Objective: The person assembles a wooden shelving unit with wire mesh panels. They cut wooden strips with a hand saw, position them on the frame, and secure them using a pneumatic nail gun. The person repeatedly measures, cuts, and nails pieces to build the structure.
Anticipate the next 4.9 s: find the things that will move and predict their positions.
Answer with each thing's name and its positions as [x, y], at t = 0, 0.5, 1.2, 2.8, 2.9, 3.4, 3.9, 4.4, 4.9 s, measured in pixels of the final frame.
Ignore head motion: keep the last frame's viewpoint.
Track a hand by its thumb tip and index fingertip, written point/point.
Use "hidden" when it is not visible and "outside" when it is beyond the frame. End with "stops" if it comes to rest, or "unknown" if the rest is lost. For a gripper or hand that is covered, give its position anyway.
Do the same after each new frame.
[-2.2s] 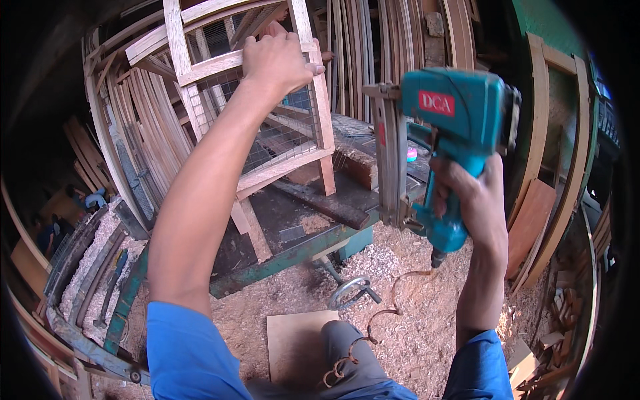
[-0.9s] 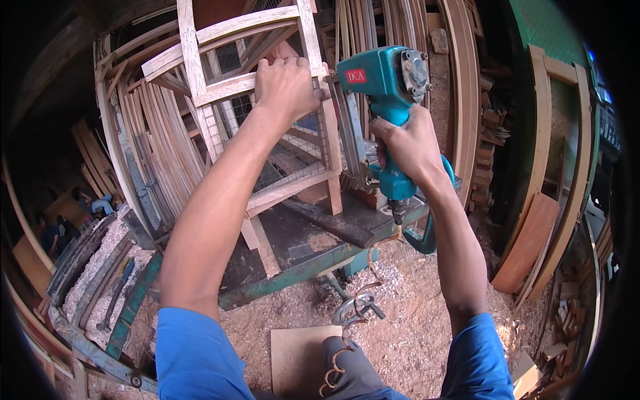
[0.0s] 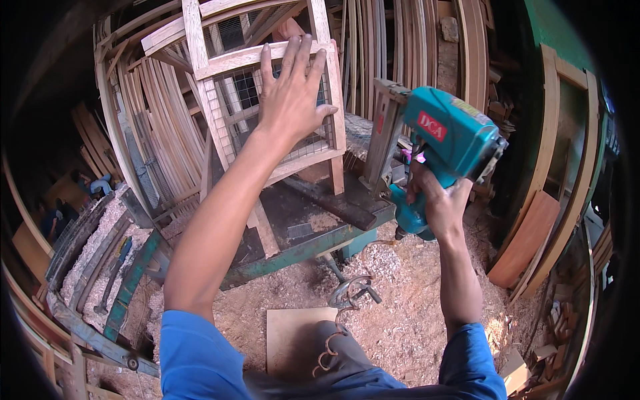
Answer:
teal pneumatic nail gun: [435, 150] [417, 217] [378, 208] [341, 200] [348, 201] [346, 199] [349, 187] [356, 203] [392, 194]
orange coiled air hose: [335, 335] [307, 342] [243, 378] [169, 341] [179, 349] [177, 351] [175, 351] [183, 352] [197, 365]
left hand: [333, 111]/[322, 55] [313, 340]/[279, 315] [213, 337]/[226, 327] [153, 307]/[160, 296] [158, 313]/[168, 302] [154, 313]/[163, 297] [148, 312]/[159, 295] [149, 319]/[160, 302] [165, 343]/[183, 334]
right hand: [415, 162]/[418, 161] [410, 225]/[406, 191] [371, 217]/[365, 233] [332, 205]/[329, 208] [334, 204]/[332, 206] [333, 196]/[330, 194] [336, 189]/[332, 188] [353, 204]/[342, 191] [404, 218]/[376, 176]

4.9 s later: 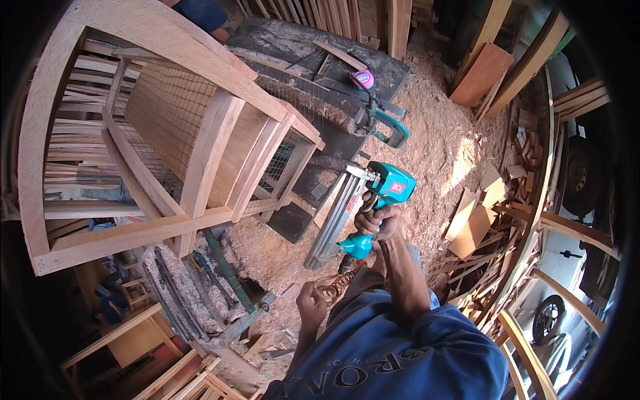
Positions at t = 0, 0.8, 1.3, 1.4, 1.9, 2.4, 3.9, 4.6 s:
teal pneumatic nail gun: [373, 204] [482, 231] [357, 193] [348, 188] [337, 182] [337, 181] [382, 236] [386, 240]
orange coiled air hose: [335, 287] [415, 265] [338, 285] [332, 289] [329, 290] [329, 292] [329, 340] [329, 340]
left hand: [318, 290]/[320, 282] [363, 281]/[360, 274] [315, 279]/[312, 262] [302, 281]/[298, 266] [291, 282]/[284, 269] [291, 283]/[284, 269] [340, 292]/[320, 284] [298, 300]/[307, 289]
right hand: [381, 215]/[363, 196] [469, 234]/[469, 233] [355, 199]/[348, 186] [345, 191]/[344, 189] [336, 187]/[329, 176] [335, 186]/[331, 179] [386, 241]/[373, 226] [390, 241]/[377, 232]

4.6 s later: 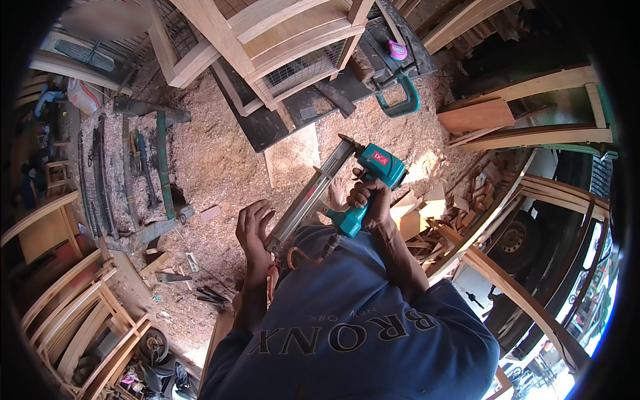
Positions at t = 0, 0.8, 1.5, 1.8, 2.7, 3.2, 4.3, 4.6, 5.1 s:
teal pneumatic nail gun: [360, 182] [363, 160] [331, 108] [332, 104] [373, 197] [394, 210] [402, 178] [316, 188] [234, 217]
orange coiled air hose: [295, 258] [293, 219] [284, 214] [281, 212] [319, 225] [319, 225] [319, 225] [319, 225] [290, 236]
left hand: [250, 208]/[262, 200] [276, 199]/[285, 196] [237, 182]/[237, 175] [239, 182]/[242, 178] [303, 109]/[298, 109] [339, 54]/[322, 63] [296, 216]/[292, 211] [287, 234]/[284, 229] [246, 278]/[247, 276]
right hand: [365, 184]/[355, 172] [367, 163]/[360, 148] [342, 111]/[337, 96] [342, 108]/[337, 93] [373, 197]/[371, 193] [395, 208]/[394, 205] [398, 178]/[396, 172] [311, 198]/[314, 199] [231, 228]/[234, 226]

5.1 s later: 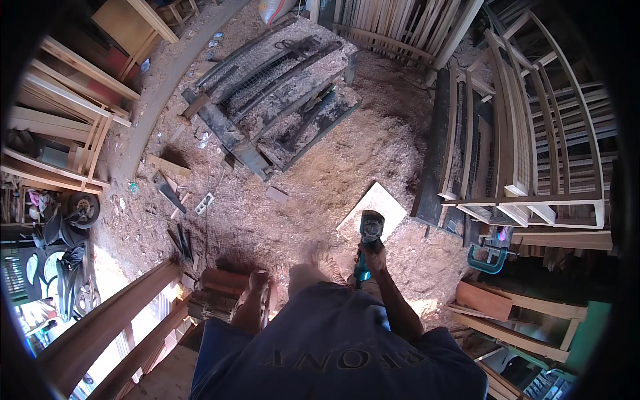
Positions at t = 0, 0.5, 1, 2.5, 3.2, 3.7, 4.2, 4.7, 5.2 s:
teal pneumatic nail gun: [370, 238] [359, 205] [369, 213] stops
orange coiled air hose: [356, 281] [330, 272] [296, 252] [321, 256] stops
thin wooden strip: [510, 214] [510, 214] [510, 214] [510, 214] [510, 214] [511, 211] [530, 222] [533, 273] [516, 267]
left hand: [267, 273]/[268, 272] [317, 275]/[313, 269] [287, 249]/[283, 244] [321, 284]/[318, 281] [388, 308]/[384, 306] [384, 325]/[381, 322] [384, 326]/[382, 324] [399, 285]/[399, 283] [445, 271]/[447, 266]
right hand: [361, 243]/[361, 243] [354, 202]/[355, 201] [375, 211]/[370, 202] [376, 293]/[378, 288] [481, 275]/[482, 270] [505, 221]/[506, 222] [523, 225]/[520, 222] [526, 282]/[532, 269] [496, 283]/[499, 269]

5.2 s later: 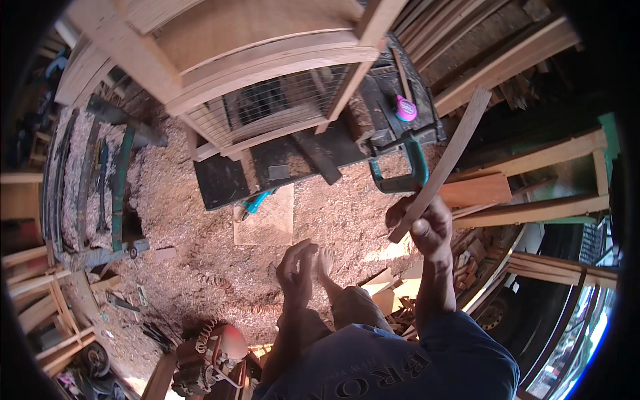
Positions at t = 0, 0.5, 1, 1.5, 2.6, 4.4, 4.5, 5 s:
thin wooden strip: [443, 165] [289, 203] [222, 111] [214, 113] [183, 131] [184, 93] [181, 88] [180, 86]
black pencil: hidden hidden hidden hidden hidden [301, 108] [266, 71] [250, 61]
left hand: [310, 252]/[309, 241] [271, 235]/[269, 220] [230, 164]/[222, 151] [234, 158]/[225, 148] [209, 137]/[190, 126] [208, 125]/[182, 104] [205, 120]/[181, 99] [205, 117]/[176, 97]
right hand: [414, 228]/[406, 190] [273, 231]/[275, 206] [205, 135]/[211, 116] [203, 133]/[223, 127] [440, 97]/[439, 91] [242, 123]/[237, 105] [209, 95]/[209, 85] [195, 83]/[202, 80]

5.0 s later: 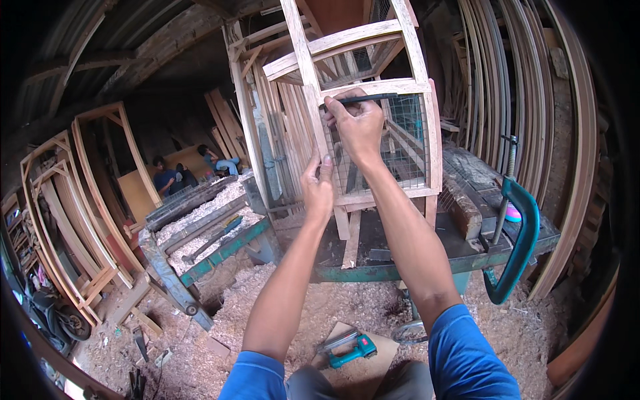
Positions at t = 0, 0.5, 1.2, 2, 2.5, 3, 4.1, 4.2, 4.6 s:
thin wooden strip: [321, 140] [321, 139] [318, 141] [275, 165] [332, 299] [336, 314] hidden hidden [510, 281]
black pencil: [360, 99] [361, 97] [450, 246] [532, 196] hidden hidden hidden hidden hidden
left hand: [330, 155]/[316, 145] [328, 156]/[316, 147] [328, 156]/[314, 144] [279, 169]/[269, 154] [326, 302]/[331, 272] [337, 316]/[339, 297] outside/[516, 386] [554, 364]/[555, 347] [524, 287]/[509, 291]
right hand: [328, 101]/[333, 105] [328, 100]/[332, 103] [400, 237]/[410, 223] [529, 196]/[528, 192] [457, 242]/[461, 237] [416, 247]/[427, 239] unknown

